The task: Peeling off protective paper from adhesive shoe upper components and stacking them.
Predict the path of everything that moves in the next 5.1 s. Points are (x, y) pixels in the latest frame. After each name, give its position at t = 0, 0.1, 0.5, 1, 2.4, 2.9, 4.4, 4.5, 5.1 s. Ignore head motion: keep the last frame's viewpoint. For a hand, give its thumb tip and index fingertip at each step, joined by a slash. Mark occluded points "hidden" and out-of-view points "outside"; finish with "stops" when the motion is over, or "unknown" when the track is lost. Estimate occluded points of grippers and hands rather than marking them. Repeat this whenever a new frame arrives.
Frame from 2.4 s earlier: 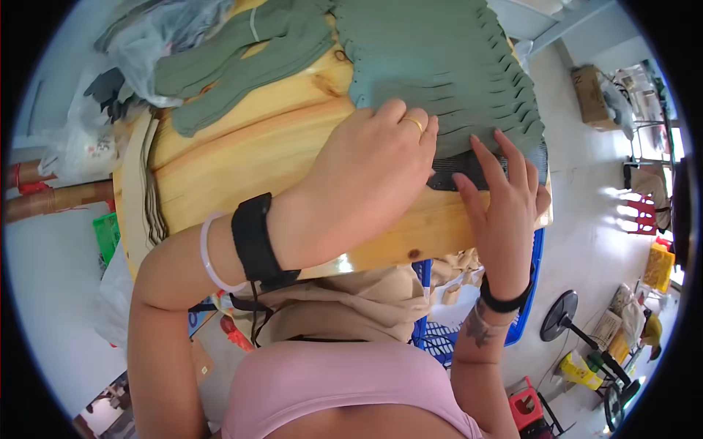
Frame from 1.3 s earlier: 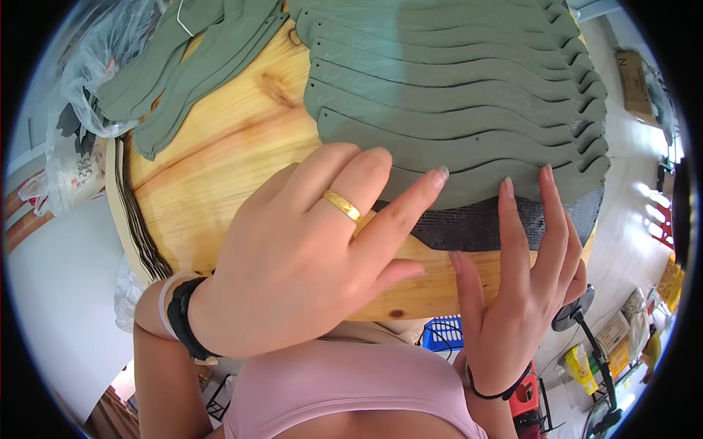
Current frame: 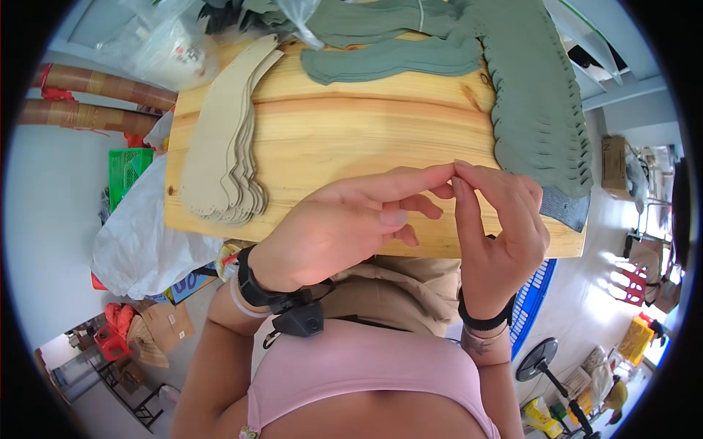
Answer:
dark adhesive shoe upper piece: (220, 132) (220, 132) (220, 132) (225, 140) (383, 173) (382, 175) (482, 306) (470, 319) (467, 336)
tan backing paper: hidden hidden hidden hidden hidden hidden (411, 276) (373, 287) (254, 195)
left hand: (396, 214)/(438, 173) (389, 226)/(428, 176) (298, 246)/(394, 177) (221, 207)/(211, 150) (440, 267)/(437, 249) (435, 265)/(433, 258) (375, 219)/(388, 241) (317, 234)/(348, 248) (143, 174)/(124, 115)
right hand: (457, 184)/(463, 172) (448, 184)/(451, 171) (407, 180)/(405, 181) (393, 237)/(396, 240) (429, 270)/(435, 237) (433, 268)/(431, 245) (512, 313)/(514, 305) (509, 324)/(510, 315) (523, 338)/(520, 329)

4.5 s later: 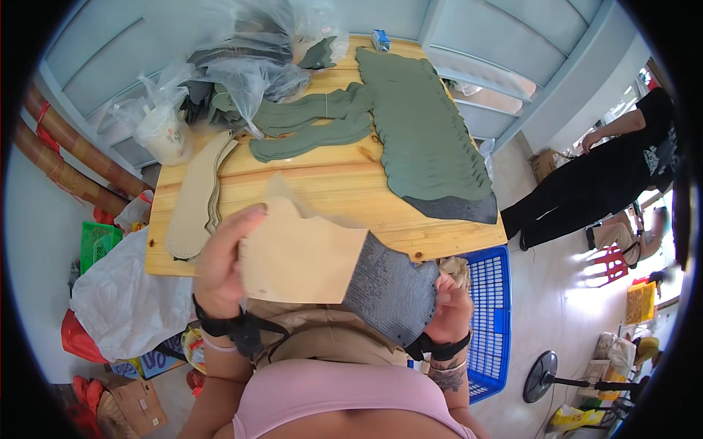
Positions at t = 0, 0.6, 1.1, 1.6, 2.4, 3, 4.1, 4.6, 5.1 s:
dark adhesive shoe upper piece: (390, 288) (398, 304) (569, 359) (552, 346) (331, 242) (349, 240) (357, 268) stops
tan backing paper: (299, 255) (223, 220) (481, 285) hidden hidden hidden hidden hidden hidden
wavy green leather strip: (311, 137) (311, 137) (311, 137) (311, 137) (311, 137) (327, 136) (409, 248) (397, 235) (369, 243)
left hand: (261, 218)/(279, 226) (157, 190)/(150, 152) (490, 269)/(485, 270) (486, 314)/(493, 305) (330, 334)/(343, 313) (283, 152)/(279, 139) (294, 268)/(291, 241) (282, 264)/(282, 246) (290, 276)/(293, 254)
right hand: (442, 301)/(437, 291) (478, 324)/(470, 318) (559, 411)/(575, 380) (538, 422)/(544, 396) (408, 246)/(405, 245) (415, 224)/(413, 222) (405, 243)/(390, 239) (383, 222)/(392, 206) (353, 228)/(357, 212)

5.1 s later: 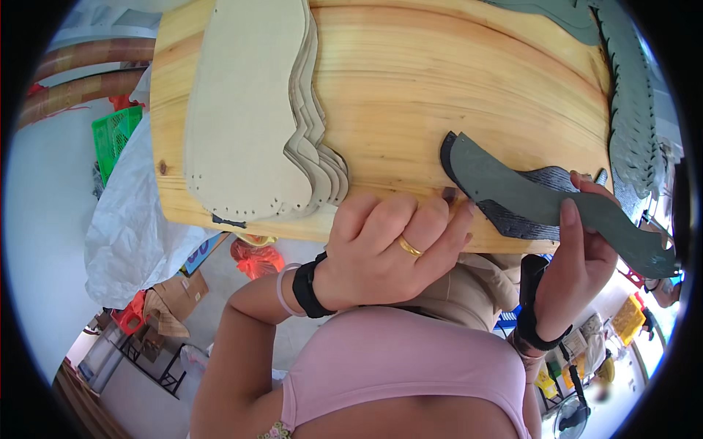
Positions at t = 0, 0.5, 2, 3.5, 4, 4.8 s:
wavy green leather strip: (555, 205) (548, 202) (543, 185) (528, 184) (522, 183) (535, 181)
left hand: (444, 232)/(469, 209) (436, 222)/(465, 211) (432, 218)/(458, 210) (422, 231)/(453, 209) (419, 234)/(449, 208) (404, 227)/(443, 202)
right hand: (569, 204)/(580, 180) (560, 200)/(570, 178) (588, 197)/(594, 183) (604, 196)/(612, 188) (599, 193)/(605, 187) (607, 192)/(608, 178)

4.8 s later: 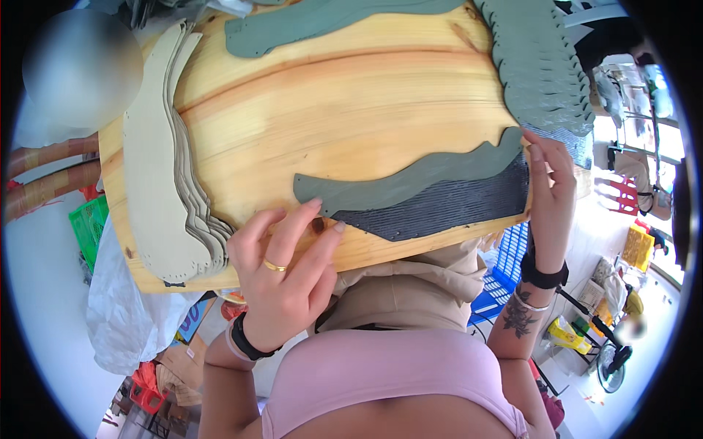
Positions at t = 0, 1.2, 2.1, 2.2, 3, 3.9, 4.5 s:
dark adhesive shoe upper piece: (439, 209) (557, 194) (565, 161) (563, 160) (576, 174) stops
wavy green leather strip: (417, 178) (543, 153) (565, 139) (563, 139) (571, 151) stops
dark adhesive shoe upper piece: (152, 159) (152, 159) (152, 159) (152, 159) (164, 165) (150, 178) (373, 210)
left hand: (313, 258)/(334, 228) (505, 230)/(521, 192) (517, 178)/(517, 147) (517, 181)/(517, 151) (197, 258)/(164, 199) (204, 267)/(186, 236) (495, 258)/(484, 260)
right hand: (532, 150)/(529, 135) (614, 166)/(603, 161) (550, 152)/(556, 143) (550, 151)/(557, 143) (573, 159)/(572, 145) (395, 314)/(386, 308) (480, 269)/(474, 250)

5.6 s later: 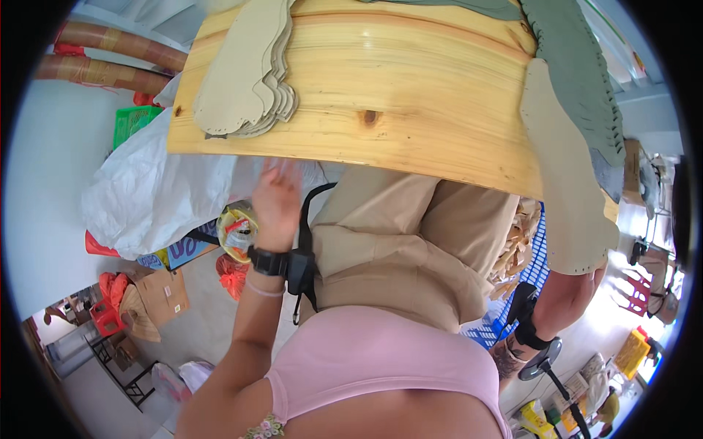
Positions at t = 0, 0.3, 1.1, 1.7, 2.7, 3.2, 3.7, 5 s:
dark adhesive shoe upper piece: (566, 176) (557, 171) (515, 155) (534, 201) (420, 205) (462, 123) (455, 121) (455, 121)
tan backing paper: hidden hidden hidden (515, 159) (159, 181) (89, 187) (309, 138) hidden
wavy green leather strip: (472, 4) (472, 4) (472, 4) (472, 4) (472, 4) (472, 4) (472, 4) outside
left hand: (283, 171)/(287, 156) (353, 175)/(378, 162) (493, 261)/(481, 223) (512, 172)/(500, 190) (114, 169)/(106, 150) (71, 217)/(58, 185) (239, 167)/(271, 107) (395, 3)/outside
right hand: (591, 279)/(598, 243) (587, 266)/(592, 232) (531, 241)/(529, 229) (538, 225)/(533, 226) (567, 199)/(565, 203) (554, 147)/(554, 147) (566, 175)/(578, 166) (556, 267)/(554, 260)

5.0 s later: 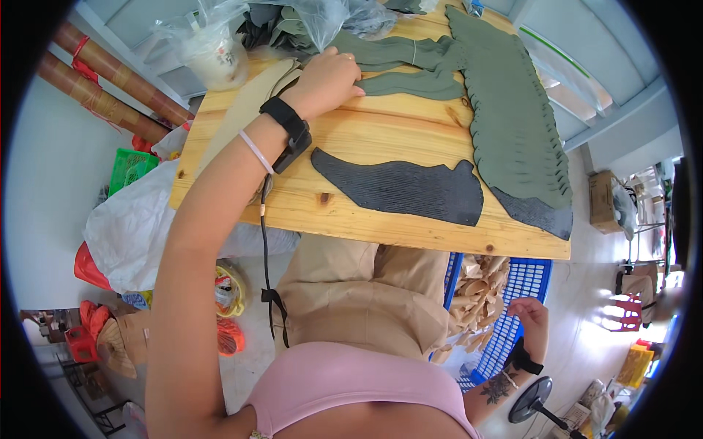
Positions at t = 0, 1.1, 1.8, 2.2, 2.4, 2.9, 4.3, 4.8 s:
wavy green leather strip: (409, 85) (502, 214) (432, 195) (429, 191) (433, 190) (431, 190) (423, 184) (413, 179)
left hand: (359, 92)/(355, 79) (334, 219)/(342, 201) (348, 227)/(354, 199) (346, 228)/(354, 199) (344, 227)/(354, 200) (341, 231)/(355, 202) stops
right hand: (515, 309)/(513, 304) (514, 208)/(509, 191) (422, 175)/(435, 162) (416, 170)/(430, 159) (418, 167)/(430, 159) (415, 171)/(427, 161) (409, 168)/(416, 159) (407, 170)/(414, 160)

